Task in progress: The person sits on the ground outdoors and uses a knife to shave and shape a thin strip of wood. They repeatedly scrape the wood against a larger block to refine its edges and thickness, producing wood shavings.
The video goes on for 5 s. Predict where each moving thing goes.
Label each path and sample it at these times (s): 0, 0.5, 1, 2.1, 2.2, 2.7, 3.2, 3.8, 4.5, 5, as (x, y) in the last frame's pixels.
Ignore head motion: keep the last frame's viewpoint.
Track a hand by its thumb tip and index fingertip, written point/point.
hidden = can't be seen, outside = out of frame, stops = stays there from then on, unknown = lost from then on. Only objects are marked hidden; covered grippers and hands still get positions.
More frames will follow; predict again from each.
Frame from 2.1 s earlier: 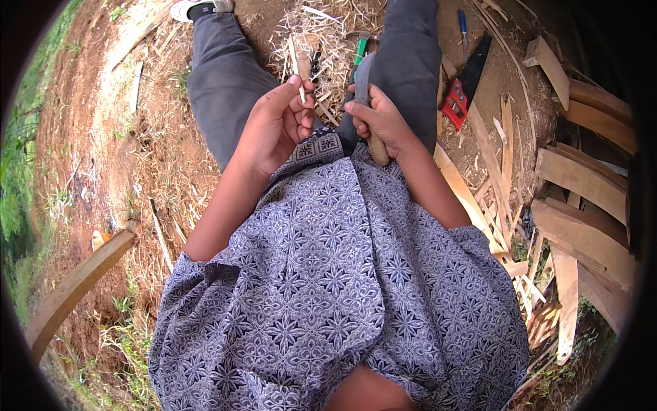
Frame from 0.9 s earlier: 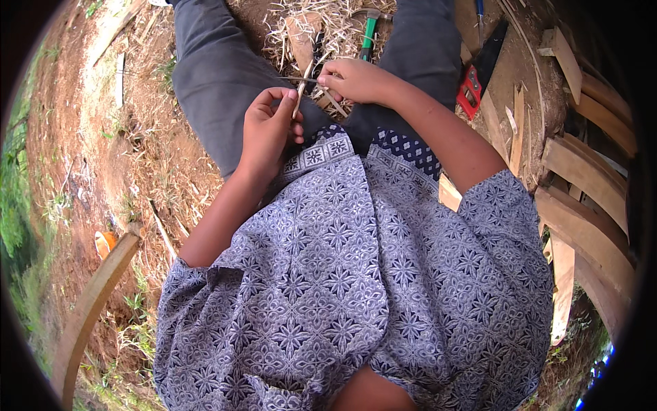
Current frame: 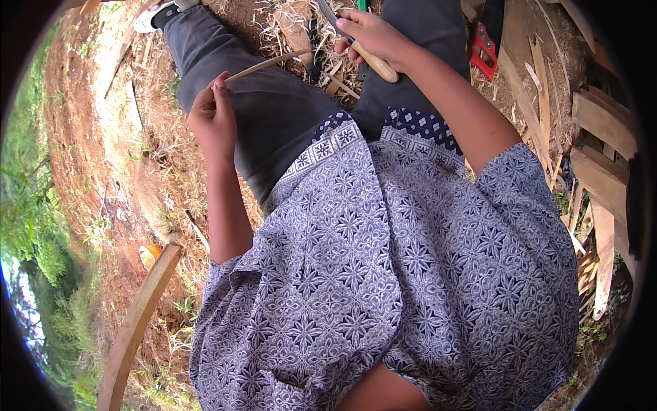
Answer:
knife with wooden handle: (351, 40) (344, 38) (326, 58) (342, 69) (342, 71) (343, 70) (335, 58) (293, 49) (322, 60) (302, 49)
thin wood strip: (263, 65) (259, 66) (279, 69) (313, 74) (313, 74) (313, 75) (276, 62) (263, 34) (287, 30) (280, 32)
left hand: (220, 80)/(227, 75) (213, 82)/(223, 77) (258, 85)/(268, 76) (341, 102)/(329, 104) (346, 106)/(332, 107) (348, 108)/(333, 107) (265, 58)/(256, 57) (243, 24)/(233, 23) (262, 19)/(261, 16) (259, 21)/(254, 19)
right hand: (336, 22)/(334, 28) (335, 21)/(329, 20) (319, 55)/(314, 51) (336, 71)/(343, 66) (337, 72)/(344, 67) (337, 72)/(341, 65) (345, 69)/(333, 49) (304, 61)/(303, 42) (322, 71)/(322, 58) (308, 61)/(307, 44)

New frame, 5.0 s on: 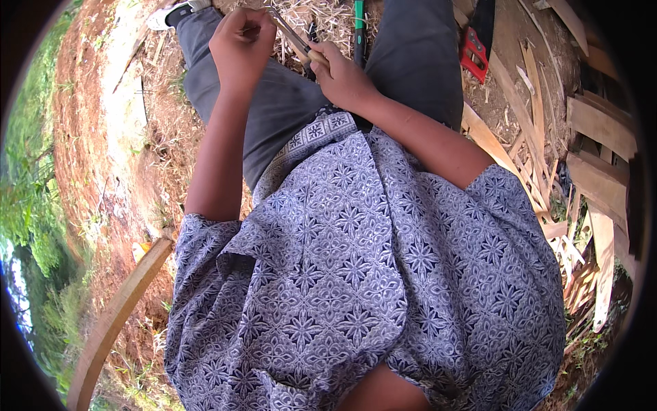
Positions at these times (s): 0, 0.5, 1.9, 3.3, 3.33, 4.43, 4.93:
knife with wooden handle: (306, 50) (294, 43) (306, 38) (291, 26) (292, 29) (307, 42) (311, 40)
right hand: (311, 63)/(312, 46) (306, 63)/(308, 46) (308, 48)/(303, 29) (301, 45)/(298, 26) (301, 46)/(297, 26) (311, 53)/(310, 37) (315, 53)/(315, 36)

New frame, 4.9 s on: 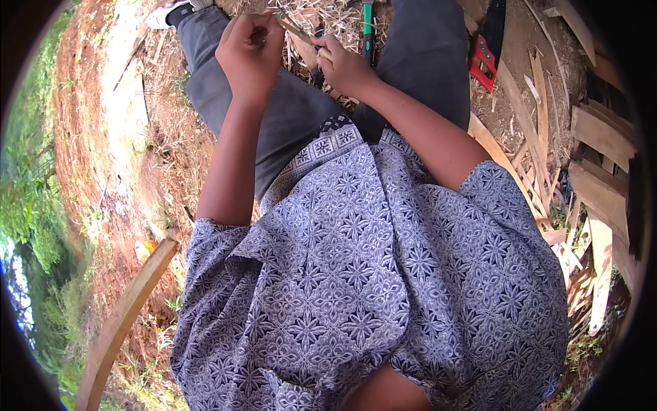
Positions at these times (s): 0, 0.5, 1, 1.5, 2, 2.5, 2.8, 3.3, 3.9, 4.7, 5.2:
knife with wooden handle: (315, 47) (313, 55) (318, 51) (319, 53) (327, 61) (330, 64) (329, 67) (336, 64) (338, 60) (343, 53) (346, 64)
thin wood strip: (294, 32) (288, 38) (294, 34) (289, 32) (299, 38) (295, 47) (306, 70) (316, 71) (316, 73) (321, 76) (314, 73)
left hand: (275, 21)/(269, 21) (267, 30)/(261, 33) (276, 24)/(270, 25) (267, 23)/(259, 25) (284, 30)/(278, 30) (279, 51)/(277, 46) (305, 100)/(302, 97) (341, 115)/(343, 102) (338, 113)/(336, 106) (350, 123)/(347, 117) (349, 113)/(347, 101)
right hand: (319, 60)/(318, 43) (318, 64)/(316, 46) (321, 63)/(319, 46) (321, 67)/(320, 49) (329, 72)/(327, 59) (333, 70)/(327, 59) (322, 68)/(327, 64) (336, 64)/(339, 61) (336, 62)/(346, 59) (342, 54)/(351, 54) (339, 65)/(356, 66)

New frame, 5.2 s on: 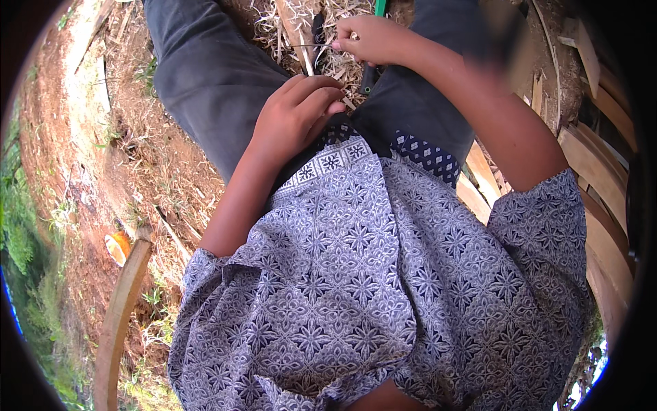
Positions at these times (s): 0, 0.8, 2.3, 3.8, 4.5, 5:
knife with wooden handle: (337, 45) (328, 36) (337, 27) (333, 20) (343, 20) (350, 21)
thin wood strip: (307, 58) (307, 56) (275, 47) outside outside outside
left hand: (343, 106)/(342, 92) (339, 96)/(326, 93) (252, 58)/(244, 54) outside outside outside
right hand: (330, 46)/(347, 48) (324, 35)/(338, 31) (328, 19)/(332, 21) (325, 15)/(328, 13) (336, 13)/outside (340, 10)/(340, 11)

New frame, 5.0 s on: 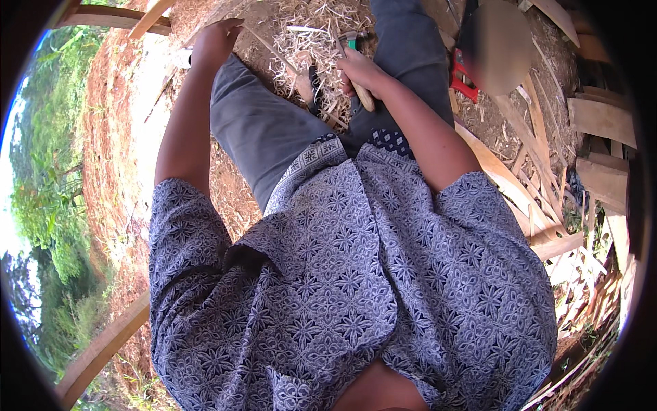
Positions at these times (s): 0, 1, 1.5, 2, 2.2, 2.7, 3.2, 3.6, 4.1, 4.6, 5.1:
knife with wooden handle: (349, 70) (343, 73) (342, 72) (339, 73) (342, 72) (342, 79) (341, 79) (332, 84) (332, 87) (331, 77) (335, 97)
thin wood strip: (269, 47) (274, 48) (278, 49) (276, 51) (274, 54) (280, 69) (287, 73) (301, 92) (303, 98) (300, 96) (289, 96)
left hand: (240, 26)/(241, 20) (247, 26)/(240, 25) (251, 22)/(241, 27) (248, 24)/(238, 31) (249, 40)/(242, 48) (250, 59)/(248, 75) (262, 74)/(264, 89) (300, 111)/(306, 121) (308, 119)/(318, 132) (308, 116)/(317, 126) (309, 116)/(319, 125)
right hand: (338, 63)/(340, 63) (332, 71)/(330, 55) (330, 70)/(327, 55) (326, 70)/(324, 56) (329, 70)/(328, 56) (327, 74)/(326, 59) (326, 74)/(327, 65) (307, 83)/(311, 73) (306, 95)/(308, 73) (319, 80)/(313, 73) (331, 97)/(330, 93)

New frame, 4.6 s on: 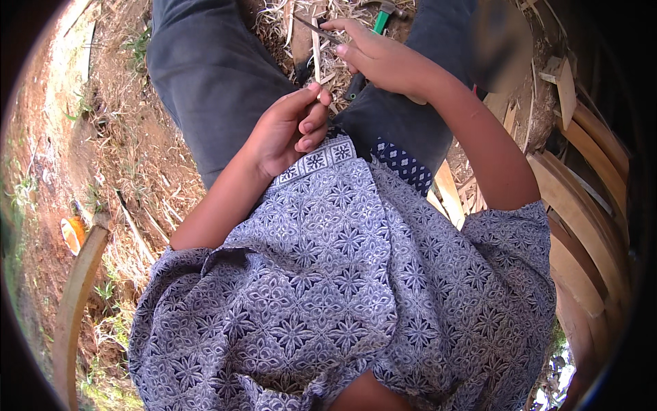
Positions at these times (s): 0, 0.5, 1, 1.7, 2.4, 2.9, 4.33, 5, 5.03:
knife with wooden handle: (351, 49) (357, 78) (350, 63) (366, 82) (355, 82) (332, 56) (339, 81) (328, 79) (329, 77)
thin wood strip: (316, 58) (309, 54) (317, 63) (319, 56) (317, 57) (305, 48) (323, 61) stops
left hand: (314, 83)/(325, 100) (322, 87)/(337, 105) (334, 97)/(345, 115) (332, 95)/(349, 115) (327, 96)/(343, 118) (308, 72)/(291, 66) (323, 95)/(326, 102) (316, 102)/(319, 108) (318, 101)/(322, 108)
right hand: (340, 48)/(329, 34) (355, 77)/(350, 70) (344, 63)/(345, 59) (363, 81)/(365, 77) (353, 83)/(355, 77) (327, 53)/(329, 54) (344, 82)/(340, 75) (331, 78)/(335, 76) (332, 76)/(336, 74)

